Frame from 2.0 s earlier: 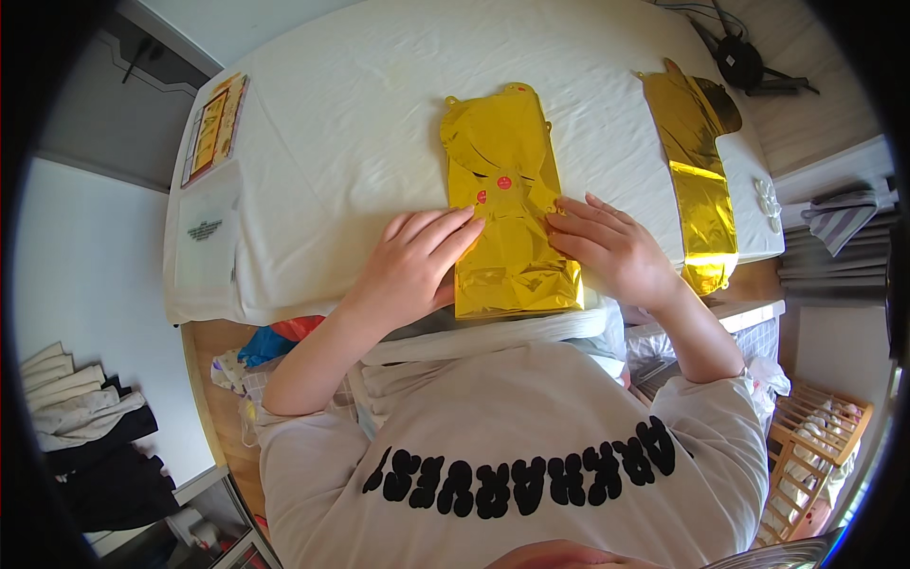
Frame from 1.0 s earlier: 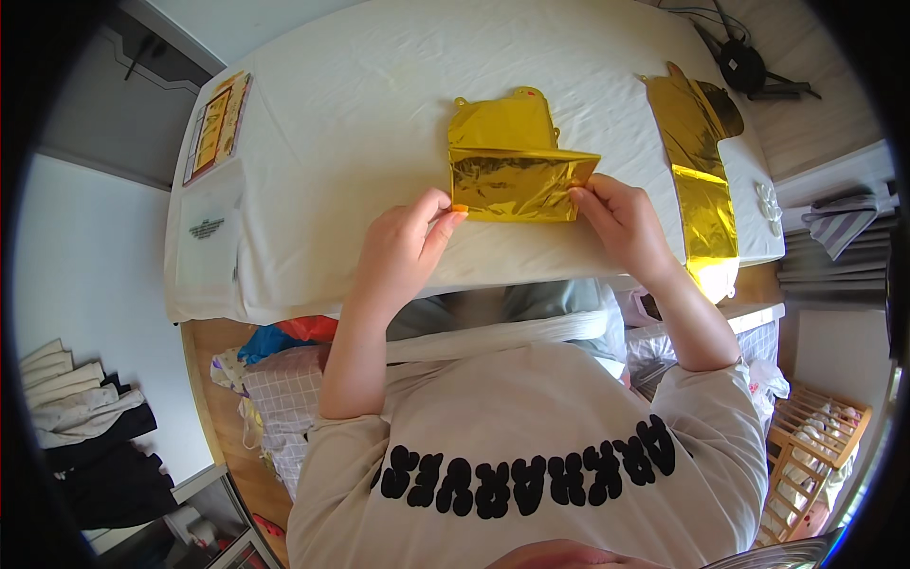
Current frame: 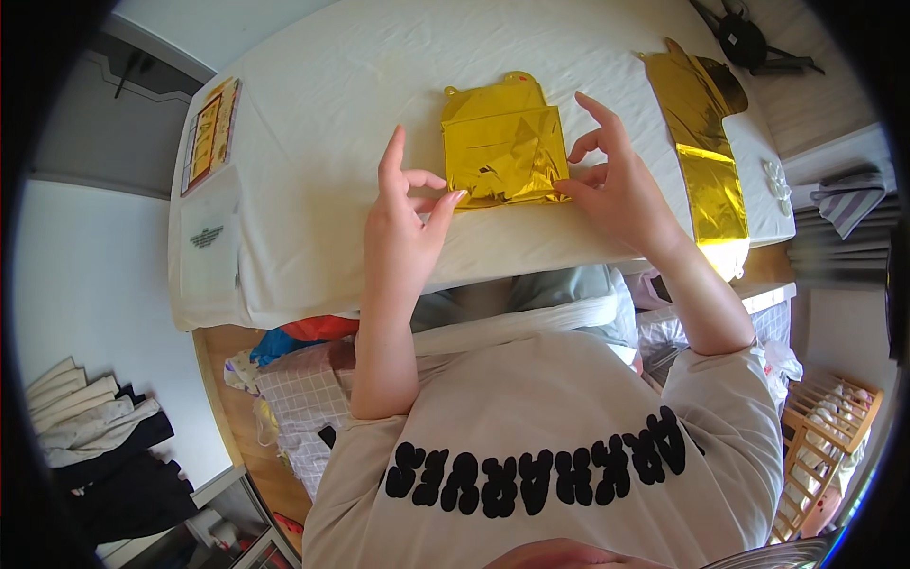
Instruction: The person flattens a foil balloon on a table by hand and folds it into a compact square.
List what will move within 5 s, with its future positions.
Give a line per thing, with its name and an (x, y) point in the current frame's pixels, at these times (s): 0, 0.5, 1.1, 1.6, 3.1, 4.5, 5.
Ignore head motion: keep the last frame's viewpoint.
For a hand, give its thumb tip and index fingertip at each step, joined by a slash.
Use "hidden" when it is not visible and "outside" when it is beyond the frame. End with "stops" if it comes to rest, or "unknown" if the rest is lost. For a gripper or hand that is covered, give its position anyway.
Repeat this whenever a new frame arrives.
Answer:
left hand: (456, 194)/(400, 133) (465, 202)/(438, 142) (527, 243)/(515, 178) (546, 275)/(519, 183) (454, 199)/(455, 161) (421, 188)/(431, 168) (427, 192)/(433, 166)
right hand: (567, 185)/(577, 101) (566, 184)/(561, 97) (563, 182)/(554, 98) (560, 171)/(556, 117) (487, 162)/(482, 118) unknown

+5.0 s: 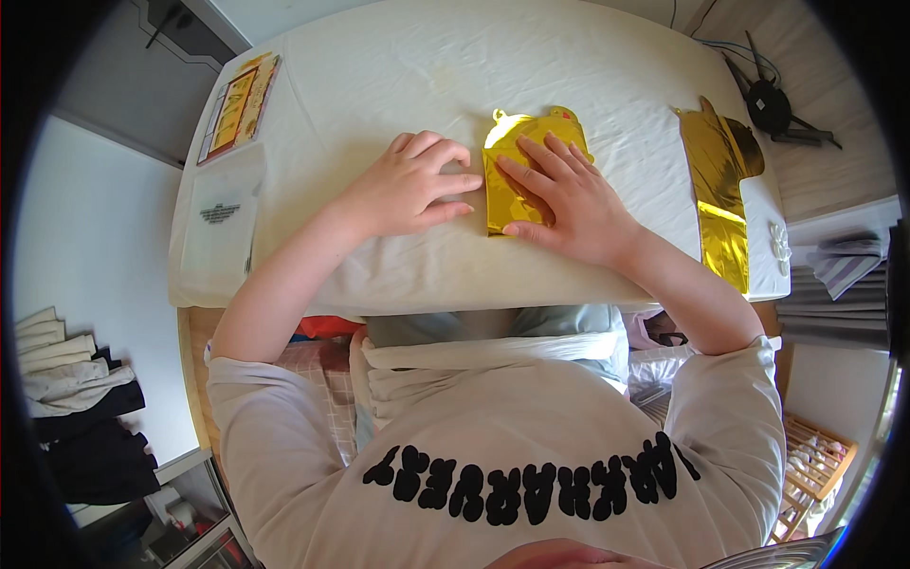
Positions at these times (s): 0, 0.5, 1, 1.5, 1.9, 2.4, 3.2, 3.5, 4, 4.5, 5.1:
left hand: (461, 209)/(471, 184) (473, 191)/(480, 179) (485, 195)/(489, 150) (480, 221)/(486, 149) (473, 230)/(481, 142) (478, 236)/(488, 140) (516, 200)/(497, 113) (557, 221)/(555, 142) (556, 229)/(549, 152) (559, 239)/(551, 152) unknown

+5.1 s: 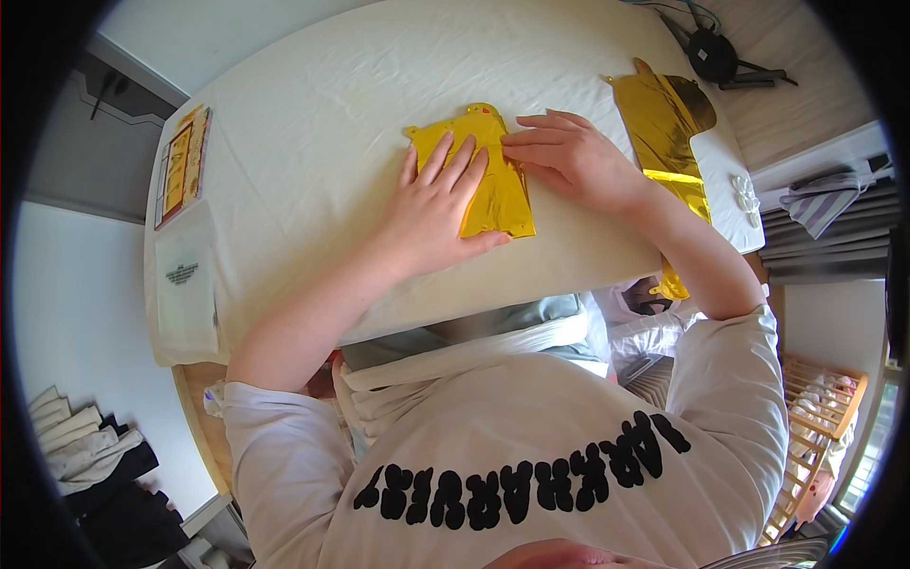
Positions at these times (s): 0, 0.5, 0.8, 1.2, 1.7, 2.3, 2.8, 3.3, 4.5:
gold foil balloon with red markings: (471, 176) (470, 178) (474, 171) (471, 173) (467, 174) (463, 177) (472, 173) (474, 174) (493, 230)
right hand: (535, 164)/(514, 149) (439, 489)/(374, 478) (401, 450)/(350, 432) (354, 430)/(313, 417) (336, 445)/(298, 440) (330, 507)/(302, 496) (417, 566)/(377, 508) (524, 260)/(508, 229) (558, 295)/(546, 275)

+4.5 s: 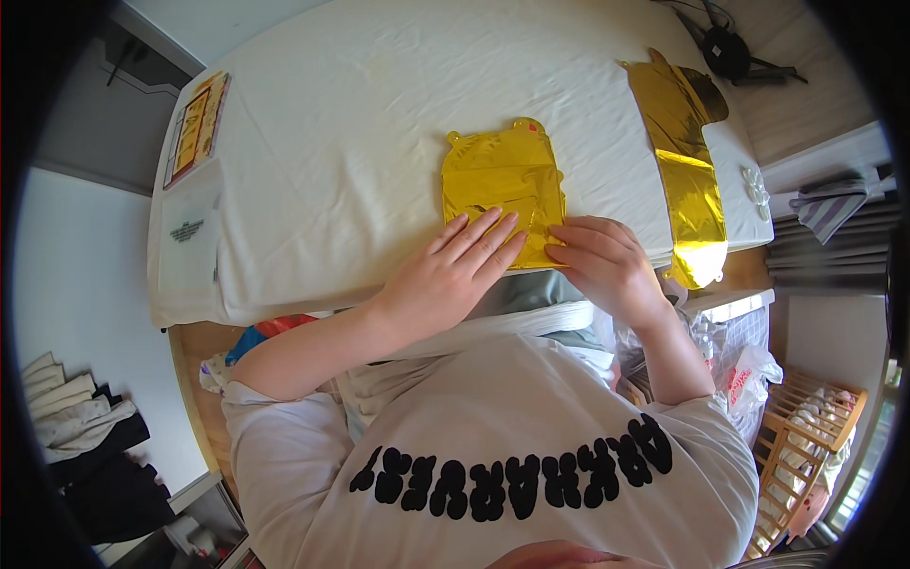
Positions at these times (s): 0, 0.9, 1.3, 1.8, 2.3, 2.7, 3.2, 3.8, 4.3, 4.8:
gold foil balloon with red markings: (502, 195) (517, 221) (479, 175) (493, 178) stops
left hand: (489, 275)/(516, 234) (462, 265)/(501, 225) (411, 123)/(426, 88) (472, 162)/(480, 108) (479, 180)/(480, 108) (485, 184)/(483, 111) unknown
right hand: (566, 266)/(554, 242) (564, 247)/(542, 225) (492, 123)/(485, 92) (499, 128)/(498, 94) (504, 120)/(502, 97) (509, 120)/(498, 105) (540, 144)/(512, 129) (530, 157)/(505, 145) (535, 159)/(515, 146) (531, 161)/(515, 152)

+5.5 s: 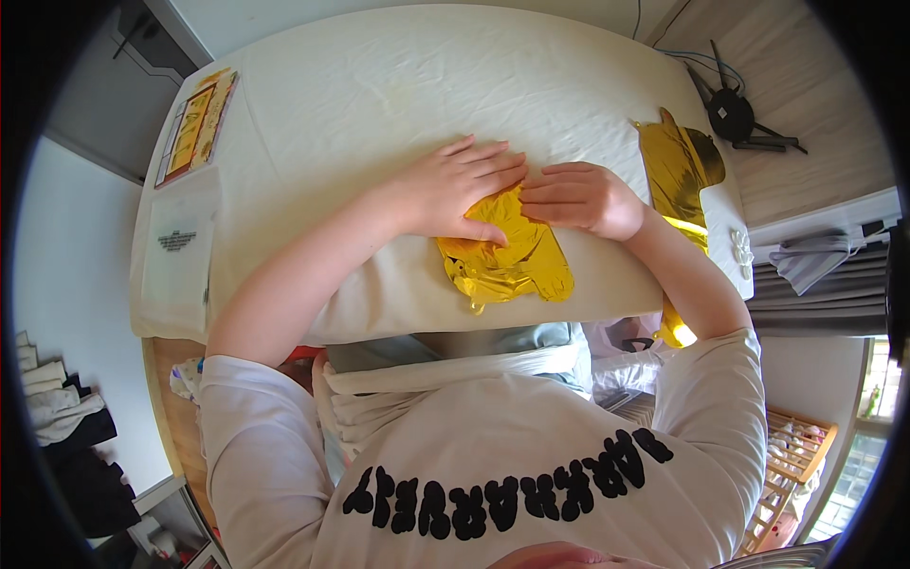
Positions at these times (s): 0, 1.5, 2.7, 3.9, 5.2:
gold foil balloon with red markings: (500, 239) (492, 226) (496, 220) (499, 244) (505, 250)
left hand: (500, 239)/(518, 167) (474, 262)/(522, 168) (494, 211)/(518, 166) (507, 234)/(536, 186) (508, 233)/(532, 188)
right hand: (549, 220)/(532, 208) (526, 212)/(520, 195) (528, 206)/(536, 181) (528, 254)/(530, 231) (539, 295)/(527, 270)

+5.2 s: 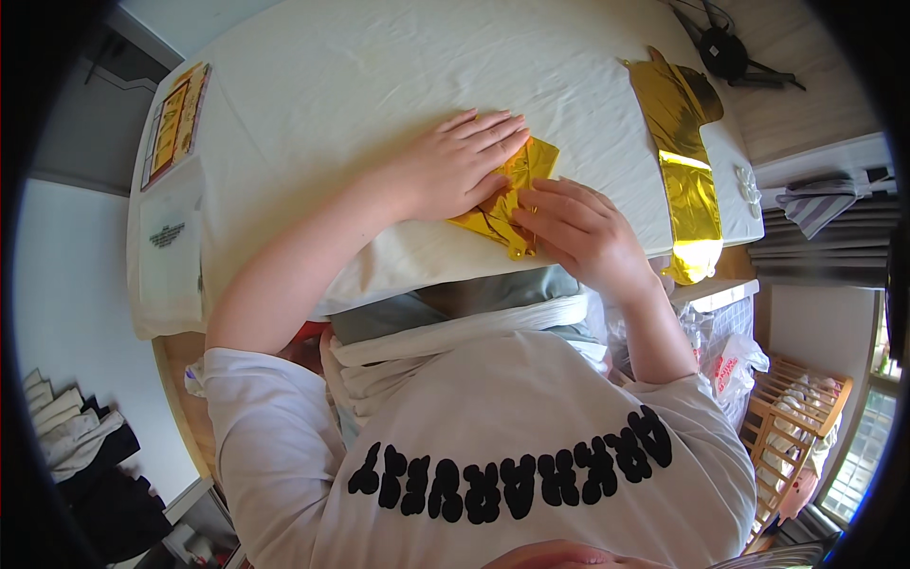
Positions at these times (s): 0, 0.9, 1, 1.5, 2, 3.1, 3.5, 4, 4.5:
gold foil balloon with red markings: (500, 195) (503, 190) (504, 189) (493, 189) (483, 180) (489, 240) (514, 152) (504, 170) (503, 175)
left hand: (502, 178)/(523, 129) (505, 182)/(525, 130) (507, 183)/(524, 129) (489, 157)/(525, 106) (519, 277)/(512, 199) (488, 283)/(503, 249) (459, 177)/(452, 84) unknown
right hand: (542, 238)/(525, 211) (536, 234)/(519, 214) (537, 231)/(516, 210) (521, 174)/(506, 123) (514, 168)/(489, 109) (539, 276)/(521, 246) (550, 139)/(555, 98) (530, 161)/(527, 90) (541, 241)/(502, 126)

